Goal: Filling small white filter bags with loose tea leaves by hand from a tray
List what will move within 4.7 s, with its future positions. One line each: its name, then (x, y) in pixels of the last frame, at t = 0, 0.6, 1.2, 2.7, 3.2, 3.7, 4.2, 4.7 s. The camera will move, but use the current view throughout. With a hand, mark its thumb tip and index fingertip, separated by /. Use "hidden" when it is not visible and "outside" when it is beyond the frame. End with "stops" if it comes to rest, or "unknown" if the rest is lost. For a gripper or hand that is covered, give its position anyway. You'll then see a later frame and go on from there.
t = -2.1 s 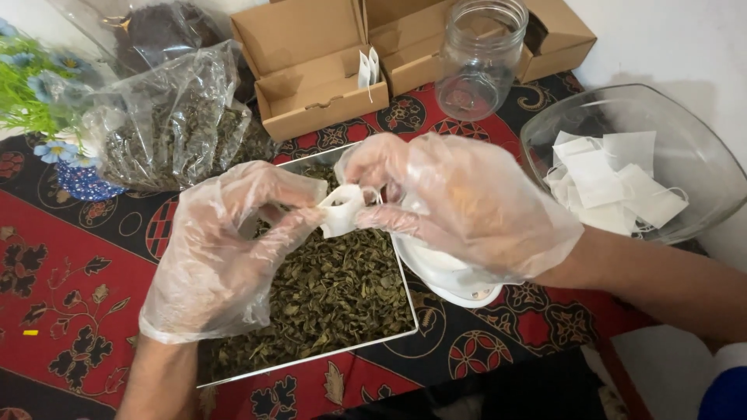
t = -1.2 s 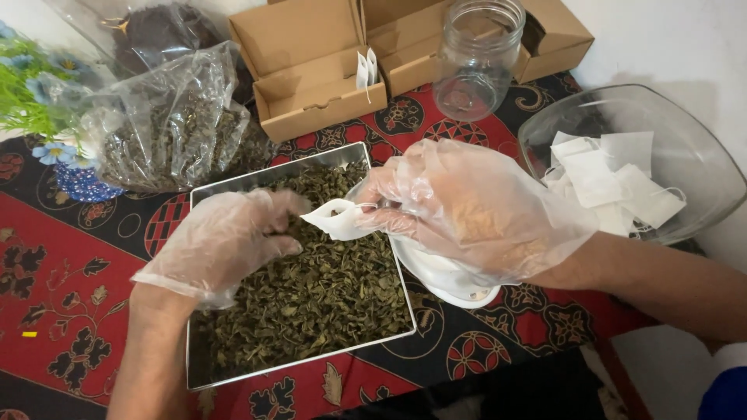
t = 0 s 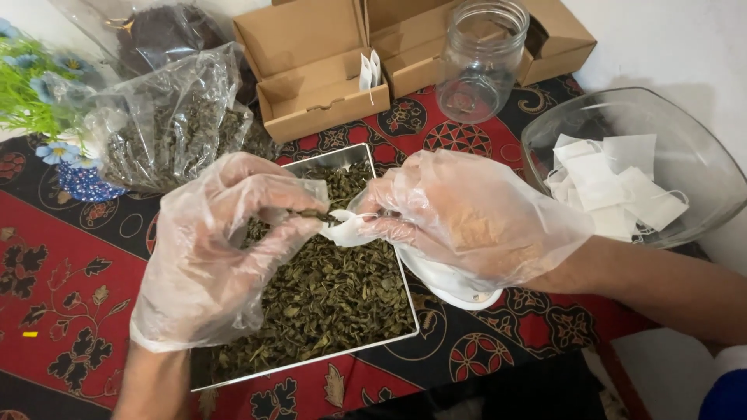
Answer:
left hand: (314, 216)/(314, 204) (325, 229)/(335, 214) (321, 221)/(327, 215) (324, 212)/(325, 220) (331, 223)/(333, 224) (332, 228)/(339, 231) (332, 228)/(343, 228) (330, 222)/(340, 224)
right hand: (371, 219)/(363, 211) (372, 220)/(368, 213) (370, 220)/(371, 218) (415, 194)/(394, 196) (378, 222)/(355, 212) (405, 211)/(331, 213) (385, 229)/(348, 223) (374, 225)/(362, 226)

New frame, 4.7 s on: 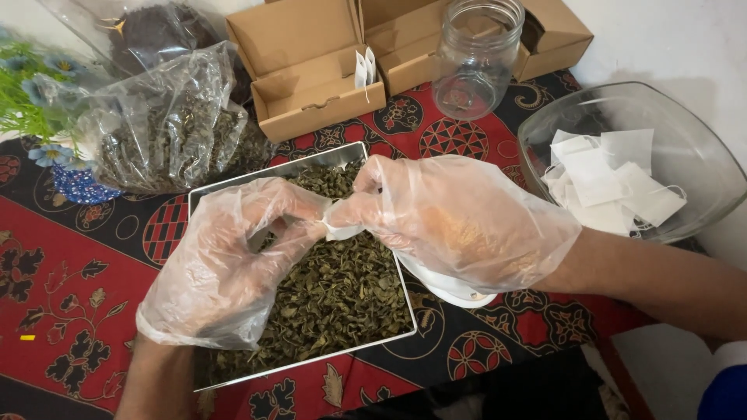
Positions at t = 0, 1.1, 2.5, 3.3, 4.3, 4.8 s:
white filter bag with tea leaves: (341, 225) (342, 244) (340, 199) (340, 205) (336, 210) (339, 211)
left hand: (321, 225)/(332, 227) (331, 271)/(353, 244) (291, 227)/(300, 214) (281, 208)/(297, 199) (269, 182)/(274, 180) (292, 204)/(294, 215)
right hand: (368, 227)/(356, 228) (375, 201)/(326, 186) (360, 227)/(344, 195) (358, 229)/(342, 207) (353, 220)/(339, 202) (366, 225)/(348, 196)

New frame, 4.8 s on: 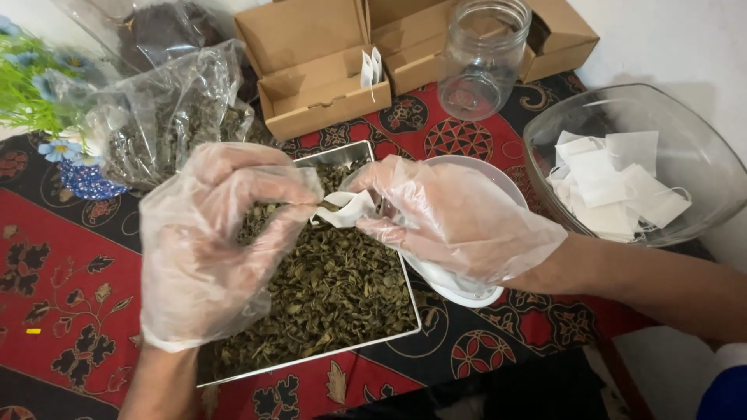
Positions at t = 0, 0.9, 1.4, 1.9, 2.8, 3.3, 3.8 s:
white filter bag with tea leaves: (347, 210) (344, 213) (344, 203) (341, 213) (343, 225) stops
left hand: (302, 201)/(304, 212) (311, 227)/(303, 205) (325, 215)/(321, 206) (318, 214)/(326, 208) (325, 215)/(325, 214) (358, 250)/(370, 212) (368, 254)/(385, 229)
right hand: (373, 224)/(356, 195) (396, 214)/(360, 195) (366, 213)/(351, 175) (372, 207)/(351, 205) (389, 210)/(370, 204) (394, 222)/(363, 201) (361, 225)/(369, 218)

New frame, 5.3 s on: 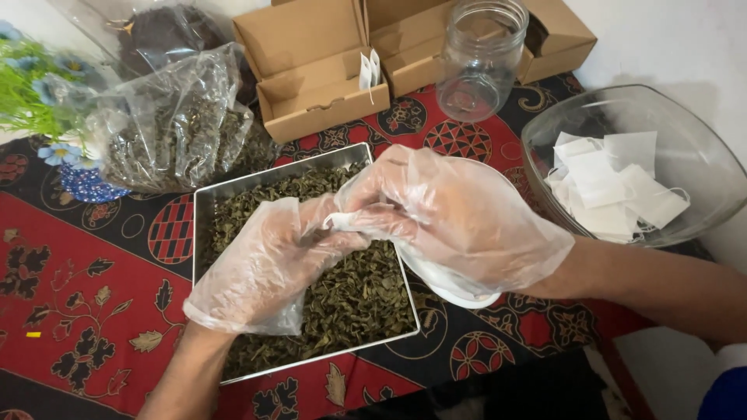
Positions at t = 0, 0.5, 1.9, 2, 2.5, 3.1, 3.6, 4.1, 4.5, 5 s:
white filter bag with tea leaves: (343, 220) (354, 214) (384, 194) (418, 199) (454, 233) stops
left hand: (363, 237)/(364, 242) (364, 243)/(367, 205) (370, 184)/(377, 184) (400, 184)/(407, 188) (436, 208)/(448, 200) (337, 149)/(339, 161) (347, 154)/(350, 165) (390, 168)/(389, 172) (420, 186)/(424, 194) (458, 218)/(443, 213)
right hand: (395, 220)/(357, 213) (373, 214)/(348, 206) (425, 138)/(397, 131) (442, 147)/(407, 124) (430, 149)/(399, 127) (482, 133)/(403, 118) (488, 147)/(420, 148) (482, 159)/(465, 153) (423, 163)/(404, 123) (420, 153)/(404, 125)

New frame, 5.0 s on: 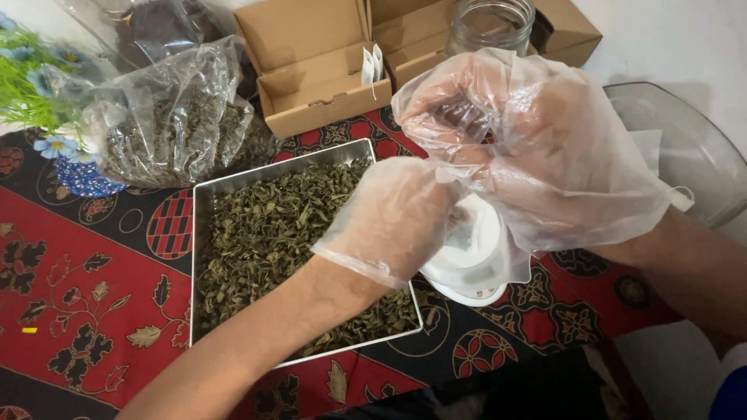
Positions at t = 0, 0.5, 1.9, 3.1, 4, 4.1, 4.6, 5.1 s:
white filter bag with tea leaves: (461, 230) (467, 235) (339, 73) (358, 69) (365, 69) stops
left hand: (462, 215)/(446, 209) (470, 229)/(457, 224) (329, 72)/(328, 75) (355, 74)/(352, 84) (363, 89)/(363, 83) (363, 88)/(363, 83) (332, 90)/(362, 87) (361, 83)/(372, 70)
right hand: (428, 145)/(412, 116) (433, 134)/(418, 137) (422, 125)/(416, 104) (427, 122)/(415, 107) stops

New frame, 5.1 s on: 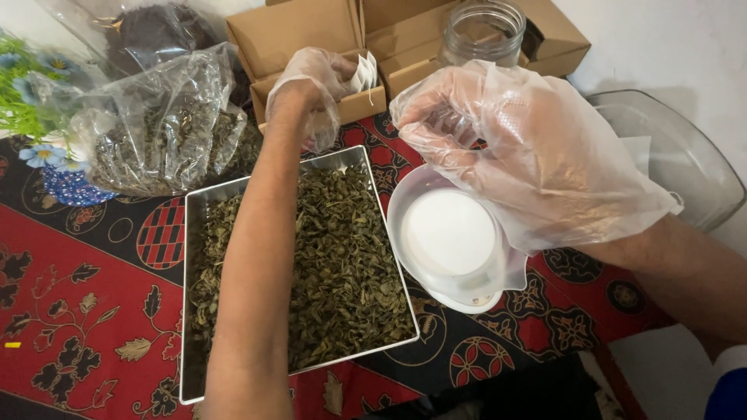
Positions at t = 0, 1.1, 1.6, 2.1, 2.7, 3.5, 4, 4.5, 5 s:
empty white filter bag: hidden hidden hidden (585, 152) (393, 168) (362, 173) (365, 172) (360, 178) (362, 189)
left hand: (353, 91)/(363, 78) (245, 211)/(254, 207) (247, 202)/(252, 203) (238, 201)/(243, 192) (377, 186)/(377, 180) (351, 178)/(351, 171) (347, 180)/(348, 175) (351, 177)/(352, 169) (358, 184)/(356, 175)
right hand: (417, 134)/(403, 123) (584, 109)/(581, 105) (589, 194)/(565, 167) (603, 136)/(573, 134) (405, 167)/(401, 153) (400, 168)/(393, 164) (405, 167)/(400, 165) (395, 174)/(391, 166) (392, 193)/(376, 182)

